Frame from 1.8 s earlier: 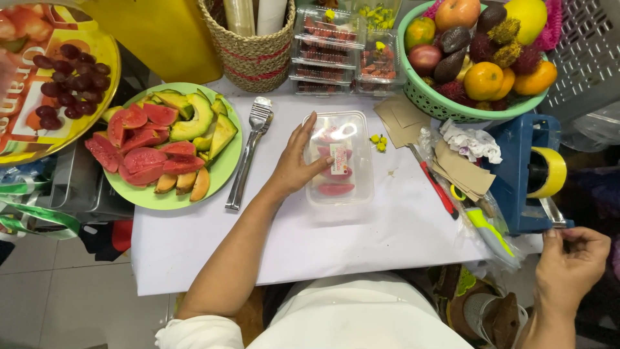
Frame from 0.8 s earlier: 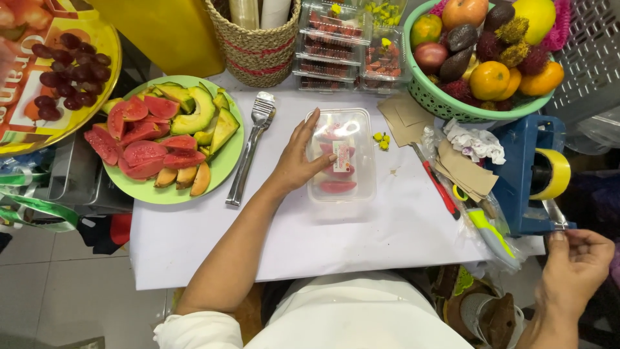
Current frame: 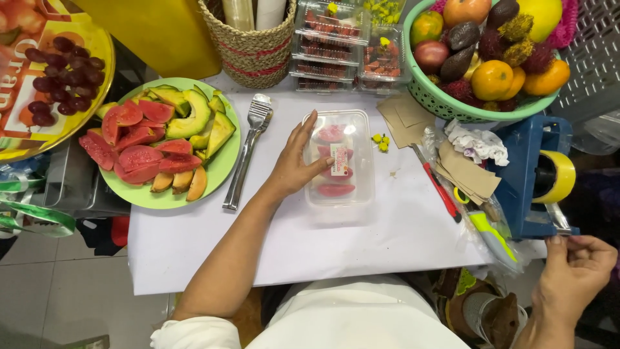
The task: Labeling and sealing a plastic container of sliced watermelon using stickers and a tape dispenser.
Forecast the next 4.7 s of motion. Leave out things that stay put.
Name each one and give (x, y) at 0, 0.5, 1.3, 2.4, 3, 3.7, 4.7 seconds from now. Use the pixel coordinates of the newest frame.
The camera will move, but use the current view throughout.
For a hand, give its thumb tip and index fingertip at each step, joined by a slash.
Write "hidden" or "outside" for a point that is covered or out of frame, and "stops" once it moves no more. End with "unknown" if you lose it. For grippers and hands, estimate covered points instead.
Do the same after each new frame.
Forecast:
strip of clear tape: (560, 222) (559, 224) (481, 169) (365, 149) (365, 149) (366, 147) (368, 143)
left hand: (332, 159)/(316, 113) (332, 159)/(316, 113) (335, 160)/(326, 125) (361, 146)/(361, 146) (358, 146)/(360, 151) (362, 150)/(363, 145) (356, 155)/(359, 134)
right hand: (557, 235)/(578, 241) (559, 241)/(573, 243) (477, 173)/(491, 162) (373, 150)/(377, 127) (371, 150)/(379, 126) (375, 143)/(372, 143) (371, 141)/(382, 125)

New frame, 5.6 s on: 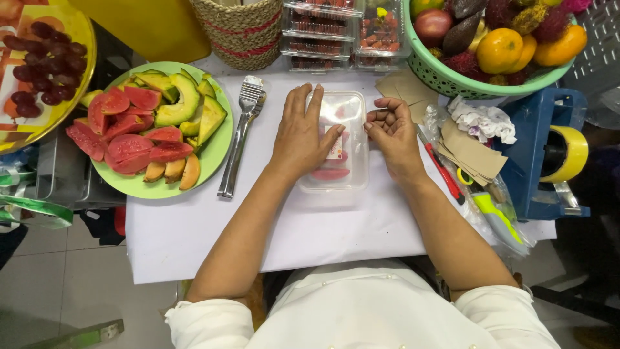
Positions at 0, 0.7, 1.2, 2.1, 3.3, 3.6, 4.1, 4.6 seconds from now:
strip of clear tape: (366, 124) (371, 119) (370, 120) (368, 120) (386, 103) (370, 120) stops
left hand: (341, 125)/(319, 89) (348, 131)/(333, 94) stops
right hand: (366, 125)/(378, 104) (379, 114)/(377, 116) (370, 117)/(371, 120) (367, 120)/(369, 125) (386, 109)/(389, 107) (371, 121)/(380, 112) (367, 122)/(372, 110) (374, 118)/(373, 103)

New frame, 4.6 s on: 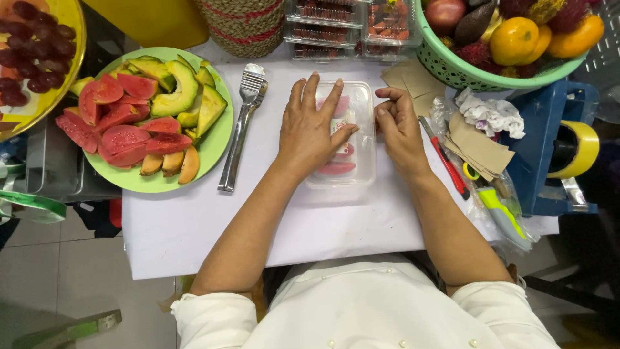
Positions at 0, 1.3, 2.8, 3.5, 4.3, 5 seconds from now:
strip of clear tape: hidden hidden (572, 188) (582, 196) (577, 196) (577, 197)
left hand: (355, 125)/(339, 84) (312, 101)/(313, 71) (329, 124)/(317, 86) stops
right hand: (381, 110)/(381, 93) (389, 115)/(390, 103) (582, 198)/(584, 197) (598, 204)/(596, 202) (582, 207)/(587, 210) (582, 210)/(587, 212)

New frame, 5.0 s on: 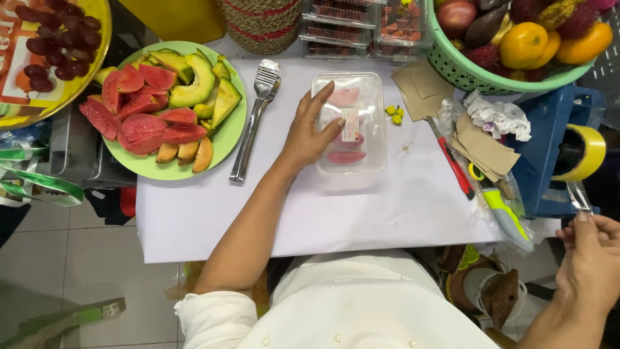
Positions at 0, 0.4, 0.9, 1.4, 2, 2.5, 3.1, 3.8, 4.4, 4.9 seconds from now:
right hand: (585, 214)/(590, 216) (584, 213)/(587, 216) (582, 216)/(590, 226) (572, 218)/(578, 224) (572, 217)/(577, 220) (571, 216)/(573, 219) (571, 216)/(580, 221) (582, 202)/(605, 205) (409, 101)/(409, 94) (401, 87)/(400, 83)

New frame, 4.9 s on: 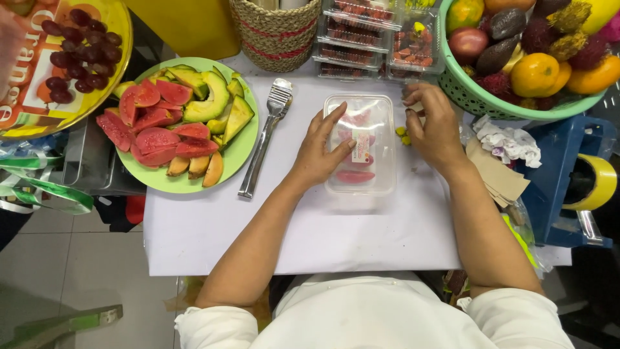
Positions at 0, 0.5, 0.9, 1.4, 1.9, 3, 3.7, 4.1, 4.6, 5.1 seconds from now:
strip of clear tape: hidden hidden (418, 132) (418, 134) (420, 135) (399, 151) (393, 156) (390, 154) hidden hidden
right hand: (410, 110)/(409, 106) (418, 108)/(419, 104) (421, 133)/(421, 133) (418, 136)/(417, 132) (424, 134)/(421, 132) (402, 155)/(404, 135) (393, 156)/(400, 135) (391, 157)/(401, 136) (403, 142)/(410, 128) (393, 156)/(391, 162)

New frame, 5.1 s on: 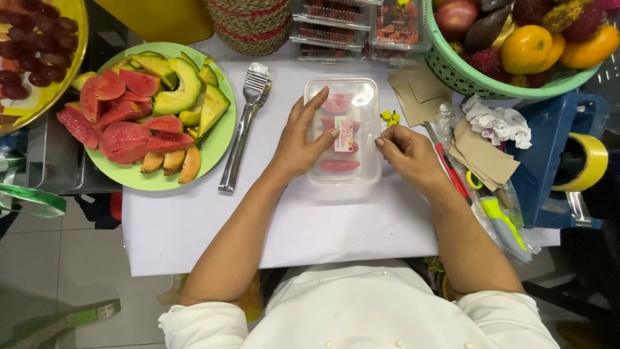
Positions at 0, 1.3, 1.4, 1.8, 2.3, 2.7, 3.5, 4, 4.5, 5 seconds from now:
clear lidded plastic container of red fruit slices: (342, 133) (340, 135) (338, 135) (338, 135) (341, 145) (342, 147) (342, 132) stops
small yellow flower sprig: (390, 118) (390, 118) (390, 118) (390, 118) (390, 118) hidden hidden (418, 104) (414, 104) (411, 102)
left hand: (337, 130)/(327, 86) (323, 117)/(304, 82) (322, 116)/(307, 91) (314, 118)/(317, 91) (318, 127)/(322, 96) (322, 148)/(328, 104) (305, 118)/(312, 97) (309, 121)/(318, 101) (309, 117)/(309, 94) (308, 114)/(309, 108)
right hand: (380, 141)/(379, 147) (369, 150)/(374, 166) (366, 153)/(371, 169) (360, 160)/(363, 175) (395, 121)/(403, 117) (394, 128)/(399, 105) (393, 128)/(387, 116) (418, 110)/(417, 99) (422, 106)/(422, 97) (412, 107)/(405, 106)

